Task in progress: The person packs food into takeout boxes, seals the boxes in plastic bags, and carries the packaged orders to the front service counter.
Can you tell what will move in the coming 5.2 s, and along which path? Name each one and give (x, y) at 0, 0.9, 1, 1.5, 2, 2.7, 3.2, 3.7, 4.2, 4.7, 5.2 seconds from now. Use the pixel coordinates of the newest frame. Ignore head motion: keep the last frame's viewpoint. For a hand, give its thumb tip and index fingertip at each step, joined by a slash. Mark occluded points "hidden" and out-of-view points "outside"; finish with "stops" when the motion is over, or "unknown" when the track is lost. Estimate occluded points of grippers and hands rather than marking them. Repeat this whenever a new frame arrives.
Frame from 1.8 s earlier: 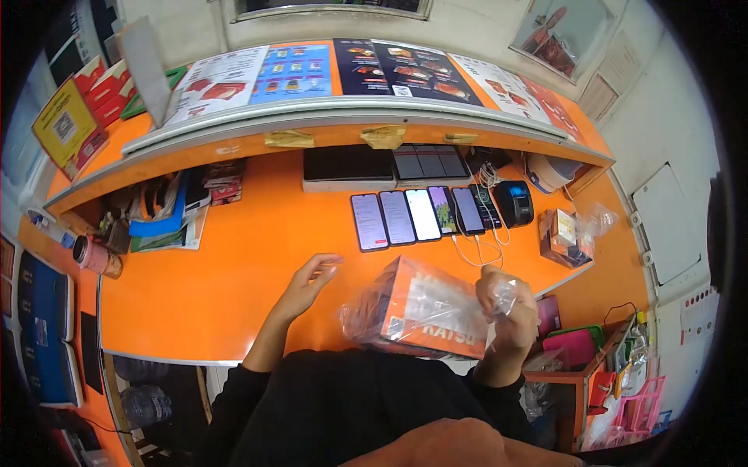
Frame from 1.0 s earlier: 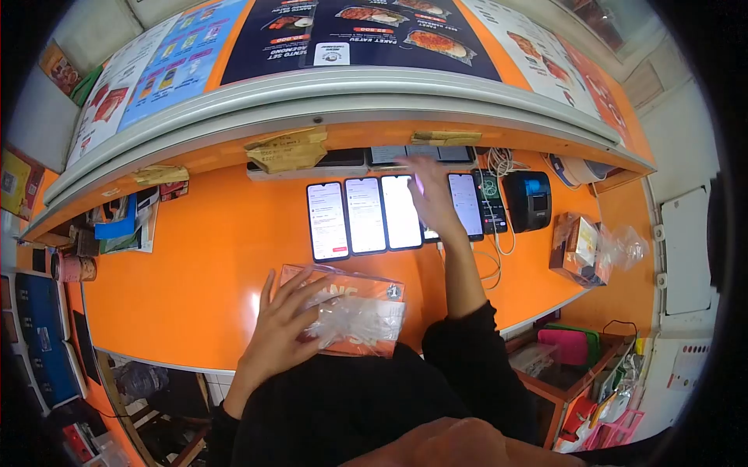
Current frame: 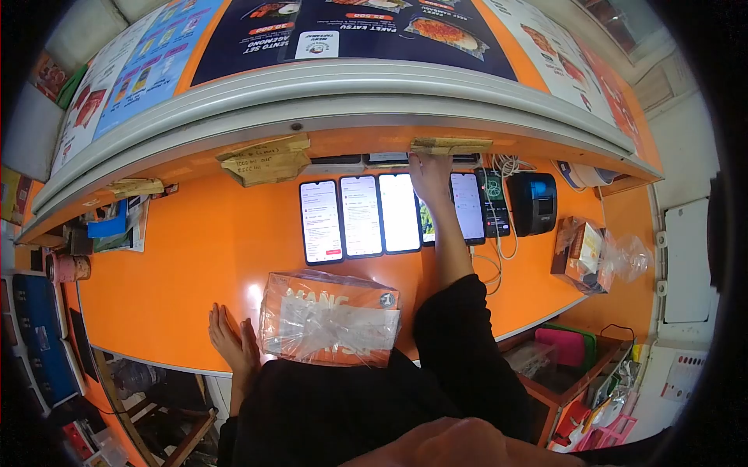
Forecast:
stack of takeout boxes in a clear plastic bag: (330, 319) (330, 319) (330, 319) (330, 319) (330, 319) (330, 319) (330, 319) (330, 319) (327, 313) (328, 314) (346, 302)
right hand: (415, 155)/(416, 149) (418, 161)/(414, 150) (424, 160)/(422, 150) (416, 164)/(413, 149) (406, 161)/(402, 149) (426, 153)/(431, 141) (430, 151)/(434, 138) (422, 180)/(420, 164) (330, 346)/(323, 314) (330, 336)/(323, 325) (339, 294)/(339, 286)

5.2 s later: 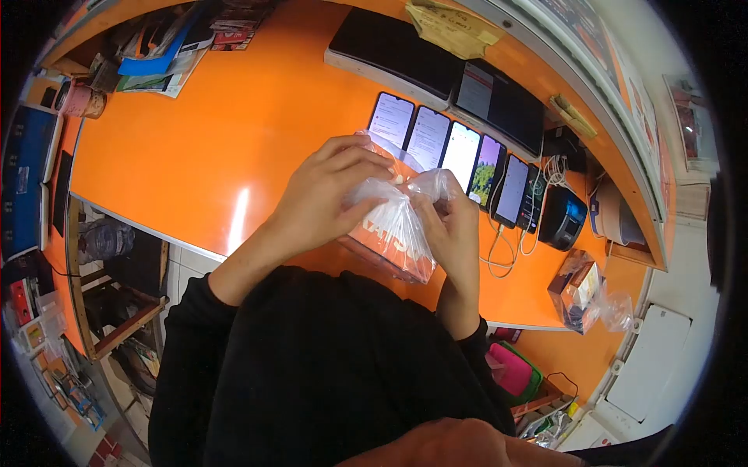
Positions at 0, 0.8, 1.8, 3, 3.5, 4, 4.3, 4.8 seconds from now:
stack of takeout boxes in a clear plastic bag: (392, 216) (399, 207) (416, 233) hidden hidden hidden hidden hidden
left hand: (375, 199)/(387, 177) (379, 180)/(389, 163) (209, 191)/(202, 172) (209, 189)/(201, 171) (214, 187)/(205, 169) (142, 143)/(124, 147) (90, 101)/(77, 115) (78, 89)/(65, 102)
right hand: (416, 195)/(418, 187) (410, 201)/(422, 160) (534, 294)/(516, 290) unknown

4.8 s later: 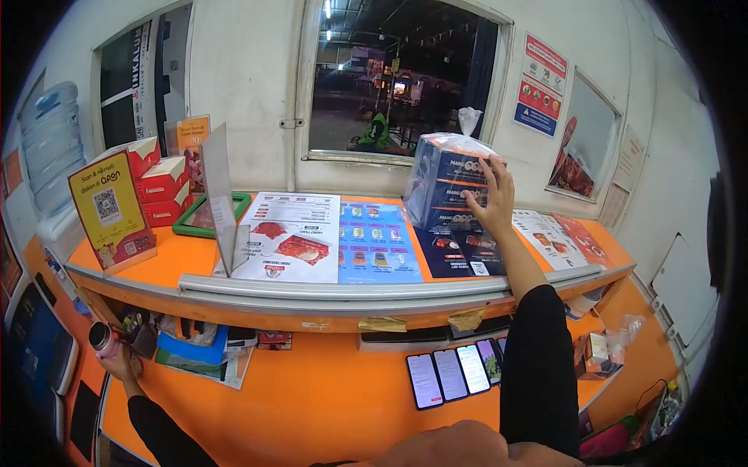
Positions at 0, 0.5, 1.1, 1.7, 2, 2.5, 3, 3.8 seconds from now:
pink drink bottle: (112, 348) (133, 399) (167, 409) (167, 400) (168, 395) (168, 398) stops
left hand: (116, 338)/(99, 340) (139, 388)/(120, 389) (199, 417)/(175, 414) (199, 402)/(170, 396) (204, 399)/(174, 392) (207, 397)/(177, 389) (206, 403)/(175, 393) (194, 408)/(163, 401)
right hand: (468, 193)/(483, 160) (471, 195)/(484, 163) (472, 204)/(512, 163) (499, 184)/(477, 185) (501, 183)/(477, 186) (500, 184)/(477, 187) (499, 185)/(477, 186) (520, 170)/(518, 162)

